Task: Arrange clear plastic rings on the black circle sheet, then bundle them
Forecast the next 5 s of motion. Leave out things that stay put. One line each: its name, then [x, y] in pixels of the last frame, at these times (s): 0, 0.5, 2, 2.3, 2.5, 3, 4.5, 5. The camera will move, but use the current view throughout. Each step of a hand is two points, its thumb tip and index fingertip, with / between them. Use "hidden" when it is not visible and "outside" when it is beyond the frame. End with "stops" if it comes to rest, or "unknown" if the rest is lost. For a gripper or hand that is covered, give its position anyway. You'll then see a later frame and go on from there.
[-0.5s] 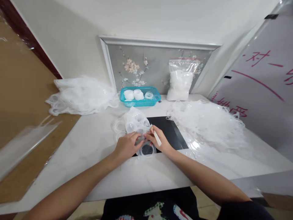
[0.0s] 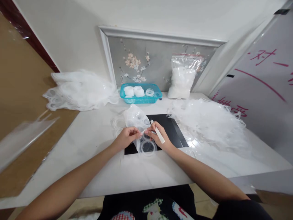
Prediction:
white handheld pick tool: [158, 133] [154, 139] [225, 118] [205, 112] [200, 114] [199, 116] [176, 130] [169, 99]
translucent white sheet of rings: [139, 126] [137, 124] [49, 108] [46, 61] hidden hidden hidden hidden
translucent white sheet of rings: hidden hidden [176, 130] [175, 127] [177, 127] [169, 135] [148, 129] [146, 126]
left hand: [143, 133]/[139, 137] [143, 131]/[139, 136] [12, 69]/[7, 71] [24, 13]/[16, 13] [108, 72]/[102, 65] [156, 119]/[148, 123] [126, 144]/[125, 141] [123, 104]/[122, 104]
right hand: [145, 131]/[154, 130] [140, 138]/[151, 133] [210, 107]/[217, 112] [194, 106]/[200, 108] [187, 108]/[192, 110] [187, 103]/[194, 109] [171, 130]/[175, 127] [165, 100]/[170, 99]

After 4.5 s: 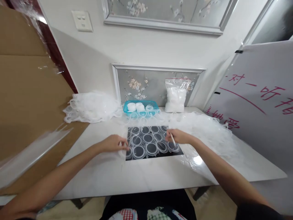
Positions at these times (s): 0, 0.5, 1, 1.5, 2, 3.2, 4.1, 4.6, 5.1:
white handheld pick tool: [173, 139] [166, 113] [166, 118] [180, 150] [179, 146] [168, 113] [137, 141] [138, 142] [144, 170]
translucent white sheet of rings: [147, 137] [147, 136] [147, 138] [148, 138] [146, 145] [148, 137] stops
left hand: [129, 149]/[128, 148] [127, 117]/[127, 117] [126, 118]/[123, 116] [123, 151]/[121, 154] [123, 153]/[120, 155] [124, 118]/[123, 117] [130, 173]/[125, 172] [130, 173]/[125, 170] [129, 174]/[126, 167]
right hand: [168, 139]/[171, 136] [163, 114]/[166, 112] [165, 118]/[166, 116] [175, 148]/[178, 151] [170, 148]/[174, 146] [167, 114]/[167, 113] [128, 149]/[130, 151] [129, 151]/[129, 152] [133, 164]/[131, 167]

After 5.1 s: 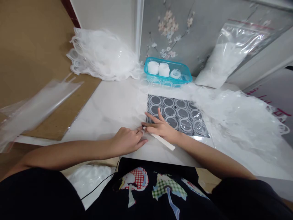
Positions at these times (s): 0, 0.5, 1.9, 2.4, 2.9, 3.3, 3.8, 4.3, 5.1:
white handheld pick tool: [161, 140] [182, 116] [204, 93] [197, 123] [192, 126] [227, 102] [213, 125] [204, 139] [229, 128]
stack of small translucent discs: hidden [160, 109] [181, 91] [172, 121] [172, 121] [202, 94] [188, 122] [186, 122] [202, 120]
left hand: [145, 141]/[141, 133] [148, 140]/[143, 135] [153, 146]/[149, 137] [165, 148]/[161, 137] [169, 146]/[165, 135] [167, 147]/[164, 135] [183, 147]/[180, 133] [186, 146]/[182, 132] [201, 149]/[195, 133]
right hand: [149, 132]/[146, 134] [166, 111]/[164, 113] [182, 97]/[177, 98] [181, 123]/[176, 125] [177, 127]/[173, 127] [204, 100]/[197, 102] [195, 125]/[187, 127] [190, 130]/[185, 130] [210, 125]/[201, 127]

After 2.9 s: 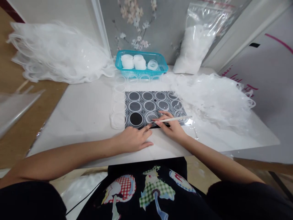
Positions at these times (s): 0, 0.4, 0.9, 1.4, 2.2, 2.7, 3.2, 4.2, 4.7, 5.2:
white handheld pick tool: [171, 120] [197, 90] [189, 115] [185, 130] [205, 114] [194, 130] [193, 98] [203, 78] [175, 103] [166, 118]
stack of small translucent discs: [152, 118] [175, 85] [167, 116] [166, 116] [181, 111] [180, 113] [176, 98] [191, 78] [162, 102] [163, 104]
left hand: [152, 144]/[148, 133] [150, 145]/[147, 134] [166, 142]/[162, 128] [168, 141]/[164, 127] [183, 140]/[177, 125] [184, 140]/[178, 124] [179, 122]/[174, 109] [174, 123]/[173, 110] [167, 126]/[161, 111] [168, 125]/[162, 110]
right hand: [157, 124]/[154, 124] [177, 92]/[172, 95] [173, 118]/[168, 121] [170, 124]/[166, 124] [187, 115]/[181, 118] [184, 121]/[179, 120] [182, 97]/[178, 103] [194, 81]/[188, 83] [167, 105]/[164, 108] [165, 110]/[160, 110]

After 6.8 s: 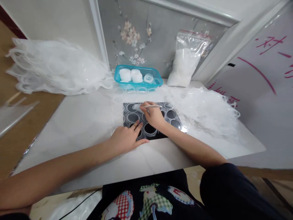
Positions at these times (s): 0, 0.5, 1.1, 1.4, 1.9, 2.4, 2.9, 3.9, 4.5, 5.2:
white handheld pick tool: [152, 106] [150, 113] [162, 103] [167, 98] [170, 104] [172, 103] [171, 104] [237, 109] [129, 112] [130, 135]
stack of small translucent discs: [137, 108] [132, 118] [149, 107] [157, 102] [153, 110] [155, 110] [155, 108] hidden hidden hidden
left hand: [147, 141]/[142, 123] [141, 143]/[133, 127] [141, 143]/[133, 129] [142, 122]/[141, 117] [148, 115]/[146, 115] [139, 96]/[137, 99] [157, 116]/[157, 107] [125, 127]/[125, 121] [121, 142]/[119, 133] [122, 142]/[121, 133]
right hand: [142, 107]/[139, 110] [136, 119]/[135, 123] unknown

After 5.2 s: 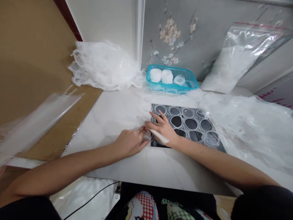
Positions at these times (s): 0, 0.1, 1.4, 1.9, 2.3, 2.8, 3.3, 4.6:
white handheld pick tool: [158, 135] [152, 128] [150, 105] [183, 99] [176, 103] [174, 106] [199, 90] [208, 108]
stack of small translucent discs: hidden hidden [147, 108] [160, 106] [159, 108] [158, 108] [184, 91] [188, 107]
left hand: [148, 140]/[146, 131] [147, 140]/[147, 132] [145, 133]/[144, 119] [148, 123]/[147, 114] [159, 123]/[153, 113] [161, 131]/[157, 118] [165, 129]/[160, 115] [182, 125]/[177, 116]
right hand: [148, 131]/[143, 132] [151, 120]/[146, 121] [153, 102]/[147, 101] [169, 103]/[166, 107] [162, 108]/[159, 110] [162, 111]/[159, 113] [186, 90]/[180, 92] [198, 106]/[192, 107]

